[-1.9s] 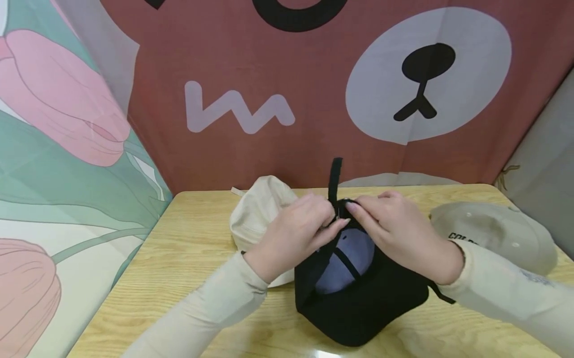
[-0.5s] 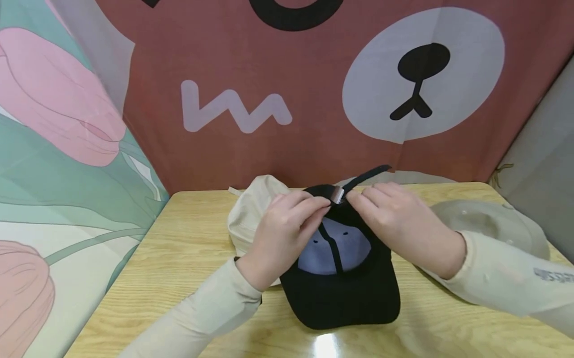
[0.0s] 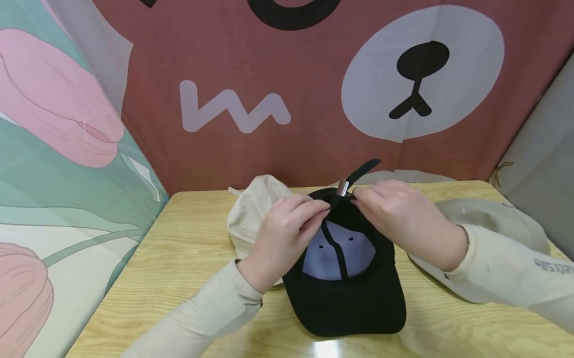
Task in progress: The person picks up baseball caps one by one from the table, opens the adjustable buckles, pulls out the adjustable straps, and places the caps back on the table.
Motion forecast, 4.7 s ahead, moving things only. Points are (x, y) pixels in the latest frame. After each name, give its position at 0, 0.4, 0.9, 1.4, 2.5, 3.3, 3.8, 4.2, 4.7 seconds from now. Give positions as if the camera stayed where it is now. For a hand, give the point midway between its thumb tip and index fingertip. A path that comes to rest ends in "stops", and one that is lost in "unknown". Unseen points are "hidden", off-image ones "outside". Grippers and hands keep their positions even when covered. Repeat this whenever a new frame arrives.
black baseball cap: (343, 263) (345, 256) (345, 257) (345, 255) (349, 249) stops
right hand: (359, 203) (364, 203) (365, 201) (365, 197) (371, 191) (374, 187) stops

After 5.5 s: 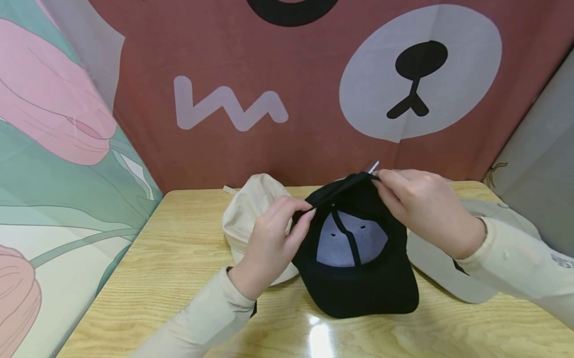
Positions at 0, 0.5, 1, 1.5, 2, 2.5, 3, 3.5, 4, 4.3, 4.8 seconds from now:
black baseball cap: (354, 247) (355, 245) (353, 244) (352, 239) (350, 244) (336, 234) (326, 232) (323, 229) (325, 226) (327, 224) (331, 221)
left hand: (316, 215) (309, 212) (310, 204) (306, 210) (297, 212) (291, 198) (282, 194) (277, 192) (274, 190) (270, 189) (268, 188)
right hand: (382, 186) (385, 185) (379, 188) (379, 191) (379, 192) (377, 209) (369, 222) (377, 230) (372, 258) (370, 272) (372, 272)

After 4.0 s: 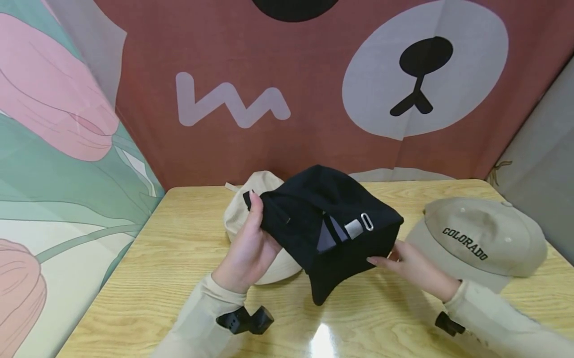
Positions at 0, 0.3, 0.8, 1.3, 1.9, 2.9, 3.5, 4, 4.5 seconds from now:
black baseball cap: (327, 224) (329, 222) (333, 219) (346, 211) (369, 208) (384, 196) (364, 201) (355, 204) (353, 208)
left hand: (276, 188) (272, 187) (270, 186) (266, 187) (297, 217) (300, 237) (301, 240) stops
right hand: (373, 256) (372, 270) (374, 270) (403, 247) (453, 222) (455, 206) (399, 219) (371, 234) (360, 244)

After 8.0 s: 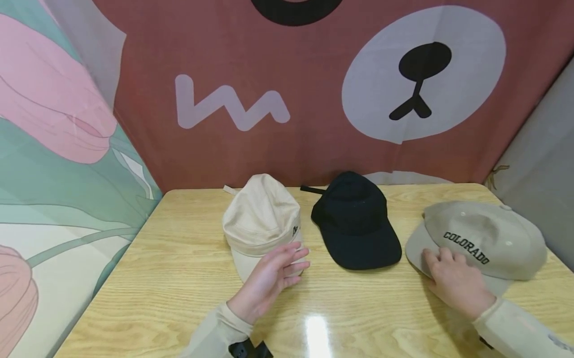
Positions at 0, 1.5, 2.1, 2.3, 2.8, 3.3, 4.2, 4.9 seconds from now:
khaki COLORADO baseball cap: (478, 246) (443, 191) (437, 178) (435, 177) (419, 181) (402, 187) (367, 209) (349, 221)
left hand: (300, 248) (301, 248) (302, 247) (303, 247) (305, 247) (309, 246) (310, 241) (293, 220)
right hand: (433, 270) (507, 211) (503, 204) (501, 205) (489, 208) (473, 221) (437, 233) (417, 244)

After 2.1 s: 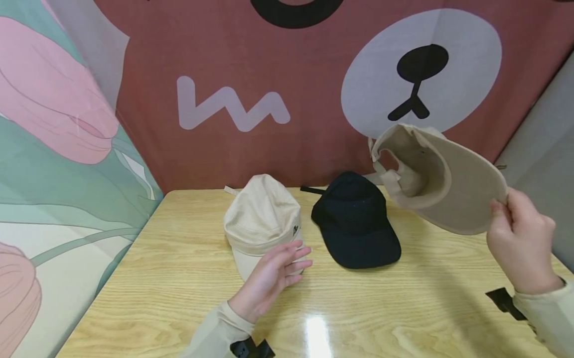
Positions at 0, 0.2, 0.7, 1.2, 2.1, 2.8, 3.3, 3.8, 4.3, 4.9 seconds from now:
khaki COLORADO baseball cap: (435, 177) (433, 176) (417, 180) (401, 186) (367, 207) (349, 219) (338, 220) (337, 222) (338, 228) (348, 233)
left hand: (302, 246) (303, 246) (305, 246) (309, 245) (311, 240) (294, 219) (271, 209) (274, 210) (280, 214) (300, 223)
right hand: (499, 202) (497, 203) (485, 206) (470, 219) (434, 230) (415, 242) (397, 246) (404, 196) (377, 190) (369, 189)

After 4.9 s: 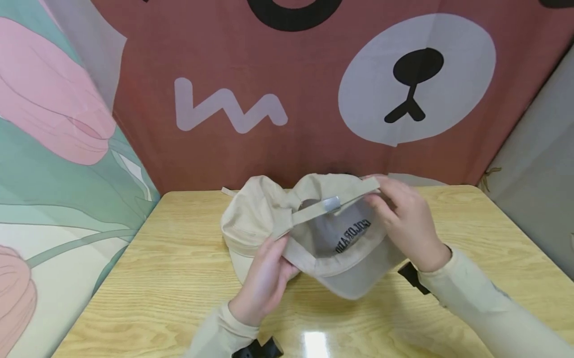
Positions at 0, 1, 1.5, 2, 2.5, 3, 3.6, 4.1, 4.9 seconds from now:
khaki COLORADO baseball cap: (344, 234) (353, 243) (362, 239) (359, 247) (360, 244) (360, 255) (358, 255) (360, 257) (352, 262)
left hand: (297, 223) (322, 244) (327, 238) (347, 213) (351, 211) (350, 220) (349, 211) (345, 212) (343, 221)
right hand: (365, 190) (366, 184) (375, 182) (364, 188) (359, 190) (353, 195) (356, 198) (350, 202) (355, 214)

